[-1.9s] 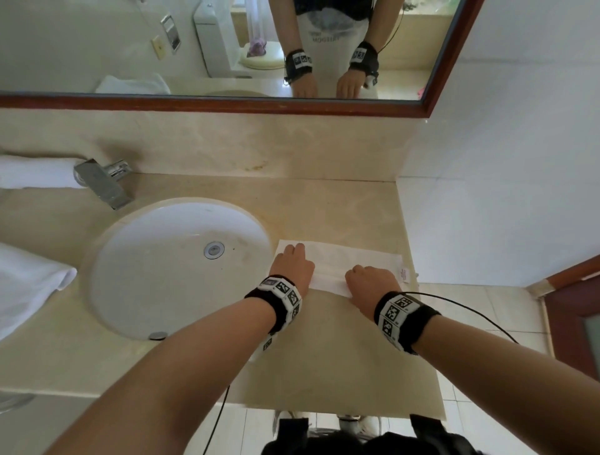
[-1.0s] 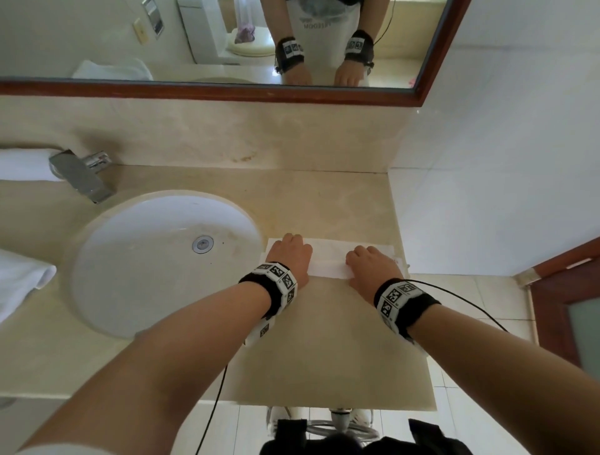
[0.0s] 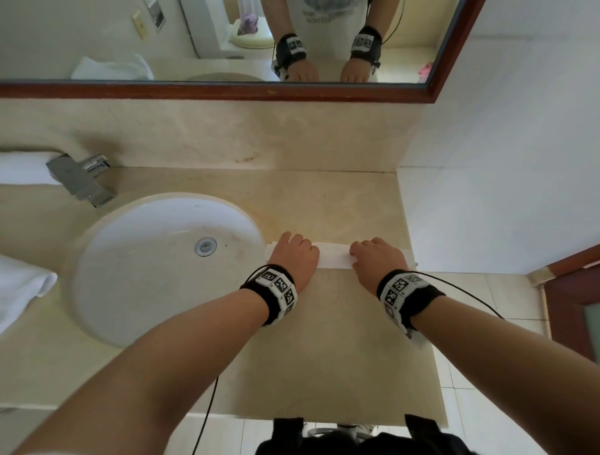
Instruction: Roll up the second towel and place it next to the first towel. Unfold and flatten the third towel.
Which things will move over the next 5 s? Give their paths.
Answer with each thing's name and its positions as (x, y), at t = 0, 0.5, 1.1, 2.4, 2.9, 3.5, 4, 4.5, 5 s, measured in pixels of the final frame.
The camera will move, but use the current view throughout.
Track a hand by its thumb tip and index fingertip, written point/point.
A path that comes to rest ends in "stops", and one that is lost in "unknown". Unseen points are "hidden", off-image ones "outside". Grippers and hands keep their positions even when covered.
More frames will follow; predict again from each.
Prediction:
white hand towel: (337, 256) (338, 250) (337, 254) (49, 282) (8, 233) (36, 197) (55, 197) (45, 193) (39, 189)
white towel with blue flower logo: (16, 286) (16, 286) (16, 286) (16, 286) (16, 286) (16, 286) (16, 286) (16, 286) (81, 326)
left hand: (308, 254)/(307, 255) (301, 240)/(304, 244) (295, 252)/(297, 251) outside outside outside (2, 215)/outside outside outside
right hand: (357, 258)/(353, 251) (364, 242)/(358, 239) (361, 256)/(358, 255) (29, 297)/(26, 270) (4, 250)/outside (14, 189)/(14, 178) (38, 183)/(42, 176) (22, 204)/(26, 189) outside/(26, 265)

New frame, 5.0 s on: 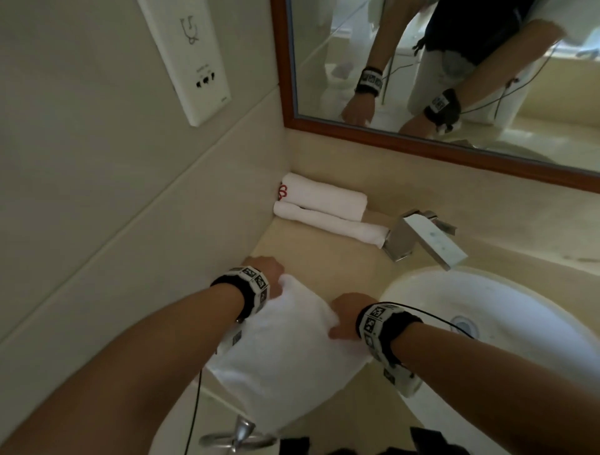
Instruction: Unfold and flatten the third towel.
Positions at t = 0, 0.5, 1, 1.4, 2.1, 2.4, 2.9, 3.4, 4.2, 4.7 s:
white towel with blue flower logo: (286, 352) (394, 369) outside outside outside outside outside outside outside outside
left hand: (281, 281)/(276, 275) (382, 328)/(371, 319) outside outside outside outside outside outside outside outside
right hand: (326, 330)/(334, 305) (468, 380)/(458, 356) outside outside outside outside outside outside outside outside

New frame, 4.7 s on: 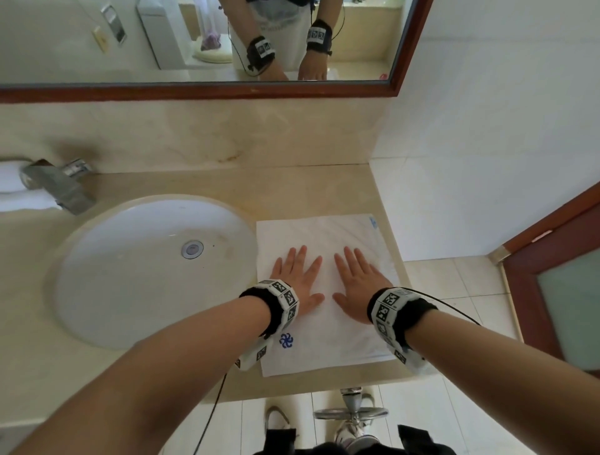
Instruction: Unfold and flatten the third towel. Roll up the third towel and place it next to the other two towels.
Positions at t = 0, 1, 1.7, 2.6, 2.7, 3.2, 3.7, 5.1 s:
white towel with blue flower logo: (326, 289) (328, 285) (326, 284) (327, 289) (330, 292) (339, 304) (342, 314) (343, 305)
left hand: (321, 296)/(318, 258) (325, 256)/(309, 225) (297, 278)/(285, 243) (301, 364)/(300, 327) (300, 377)/(297, 348) (306, 391)/(300, 367) (296, 383)/(293, 373) (293, 366)/(291, 361)
right hand: (333, 292)/(338, 254) (324, 252)/(335, 220) (331, 263)/(343, 229) (367, 348)/(367, 295) (371, 360)/(366, 312) (395, 359)/(385, 346) (395, 381)/(391, 356) (403, 353)/(396, 356)

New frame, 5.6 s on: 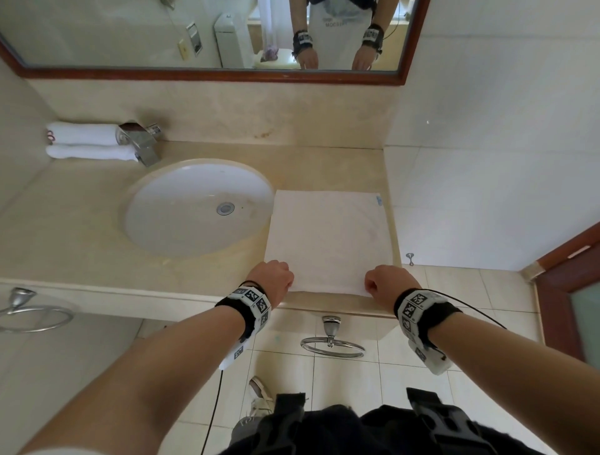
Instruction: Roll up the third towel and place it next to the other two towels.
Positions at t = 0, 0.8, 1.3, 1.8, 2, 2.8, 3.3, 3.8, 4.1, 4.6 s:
left hand: (285, 278)/(287, 282) (288, 276)/(291, 276) (283, 270)/(289, 275) (289, 275)/(287, 278) (285, 277)/(286, 279) (290, 260)/(293, 261) (292, 265)/(292, 267) (276, 290)/(284, 281) (296, 285)/(288, 283) (289, 281)/(288, 281)
right hand: (377, 283)/(370, 290) (372, 276)/(366, 280) (373, 275)/(367, 281) (369, 276)/(367, 274) (371, 273)/(364, 272) (374, 267)/(365, 266) (367, 270)/(367, 271) (371, 265)/(367, 271) (370, 268)/(367, 269) (370, 261)/(361, 260)

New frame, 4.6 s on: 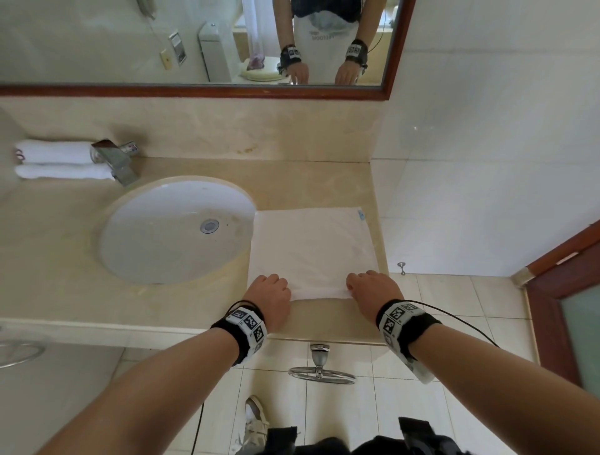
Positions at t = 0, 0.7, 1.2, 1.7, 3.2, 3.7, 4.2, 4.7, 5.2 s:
white towel with blue flower logo: (312, 253) (311, 251) (311, 250) (308, 248) (308, 242) (308, 241) (307, 238) stops
left hand: (274, 309)/(273, 310) (280, 284)/(283, 286) (274, 290)/(282, 289) (276, 272)/(280, 276) (278, 264)/(279, 268) (284, 266)/(284, 263) (281, 265)/(280, 266) (285, 256)/(286, 255) (279, 252)/(283, 255)
right hand: (358, 285)/(349, 284) (358, 283)/(350, 284) (354, 284)/(348, 284) (346, 286)/(348, 281) (344, 265)/(341, 268) (339, 269)/(339, 266) (338, 260)/(340, 259) (340, 264)/(340, 260) (341, 254)/(340, 254)

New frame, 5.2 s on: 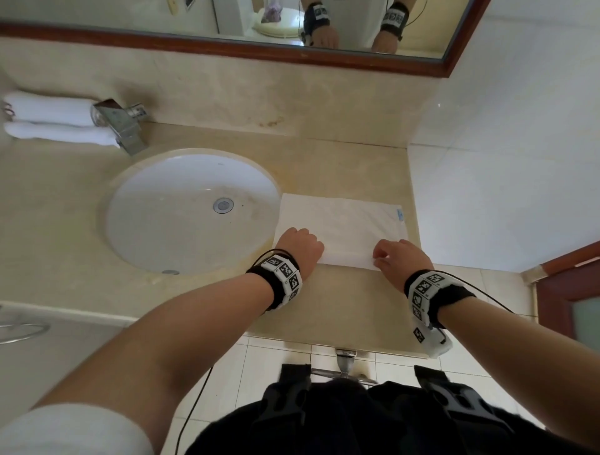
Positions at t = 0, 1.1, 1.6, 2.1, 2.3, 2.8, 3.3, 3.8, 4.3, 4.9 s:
left hand: (309, 249)/(312, 252) (303, 249)/(310, 246) (307, 244)/(313, 238) (307, 234)/(311, 235) (310, 241)/(312, 241) (306, 233)/(307, 234) (304, 231)/(310, 228) (305, 232)/(307, 234) (308, 229)/(311, 229) (310, 230)/(309, 235)
right hand: (378, 256)/(376, 256) (379, 248)/(377, 244) (370, 255)/(371, 250) (377, 247)/(370, 243) (381, 241)/(373, 235) (372, 252)/(373, 242) (375, 240)/(373, 235) (372, 241)/(370, 234) (372, 245)/(366, 240) (367, 246)/(369, 235)

